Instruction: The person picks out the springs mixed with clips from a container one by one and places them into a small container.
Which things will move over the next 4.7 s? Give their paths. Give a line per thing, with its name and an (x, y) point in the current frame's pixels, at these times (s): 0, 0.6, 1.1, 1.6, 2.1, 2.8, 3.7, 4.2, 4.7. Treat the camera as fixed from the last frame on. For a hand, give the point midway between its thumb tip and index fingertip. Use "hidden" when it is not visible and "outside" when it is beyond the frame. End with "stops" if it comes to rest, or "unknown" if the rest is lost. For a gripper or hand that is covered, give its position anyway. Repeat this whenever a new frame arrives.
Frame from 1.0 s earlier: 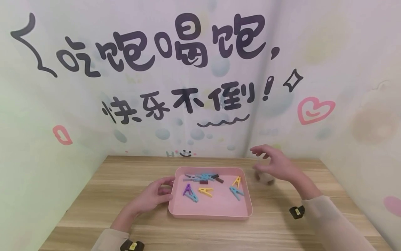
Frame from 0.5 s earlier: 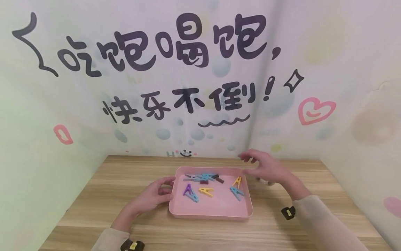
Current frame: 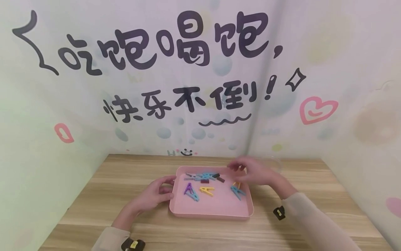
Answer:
small brown spring: (221, 179) (221, 179) (220, 180) (220, 182) (220, 182) (223, 178) (234, 173) (243, 170) (253, 166)
right hand: (230, 173) (221, 178) (219, 181) (218, 183) (219, 185) (222, 180) (232, 176) (241, 172) (252, 167)

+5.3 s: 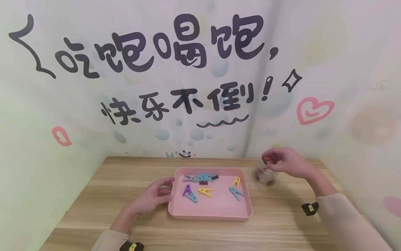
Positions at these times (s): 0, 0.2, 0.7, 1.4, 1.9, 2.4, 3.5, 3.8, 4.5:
small black spring: (214, 178) (214, 178) (214, 178) (214, 178) (214, 178) (214, 178) (216, 179) (216, 182) (217, 186)
right hand: (264, 163) (267, 162) (267, 156) (256, 155) (238, 164) (227, 171) (214, 181) (216, 183) (215, 188)

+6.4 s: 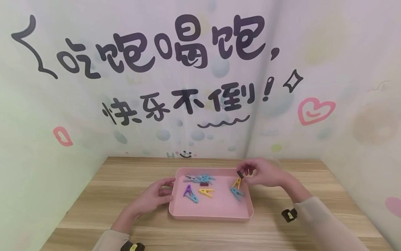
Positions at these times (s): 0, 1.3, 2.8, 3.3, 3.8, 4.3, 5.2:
small black spring: (240, 174) (268, 162) hidden hidden hidden hidden hidden
right hand: (240, 176) (267, 164) (263, 156) (245, 159) (230, 164) (215, 170) (203, 182)

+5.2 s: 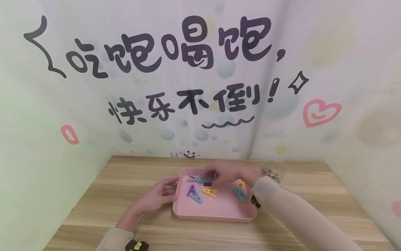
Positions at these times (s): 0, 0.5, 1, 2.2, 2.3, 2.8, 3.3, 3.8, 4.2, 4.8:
small dark red spring: (207, 184) (208, 185) (208, 187) (210, 185) (211, 185) (216, 181) (223, 178) (233, 175) (244, 171) (265, 164)
right hand: (206, 182) (207, 185) (207, 187) (210, 187) (210, 186) (216, 182) (223, 180) (234, 177) (243, 172) (264, 167)

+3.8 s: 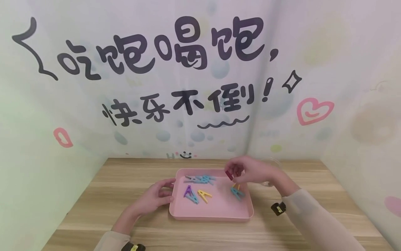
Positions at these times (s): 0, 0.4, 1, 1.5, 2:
small dark red spring: (229, 175) (240, 170) (261, 163) (272, 159) hidden
right hand: (230, 176) (239, 172) (260, 166) (270, 161) (270, 160)

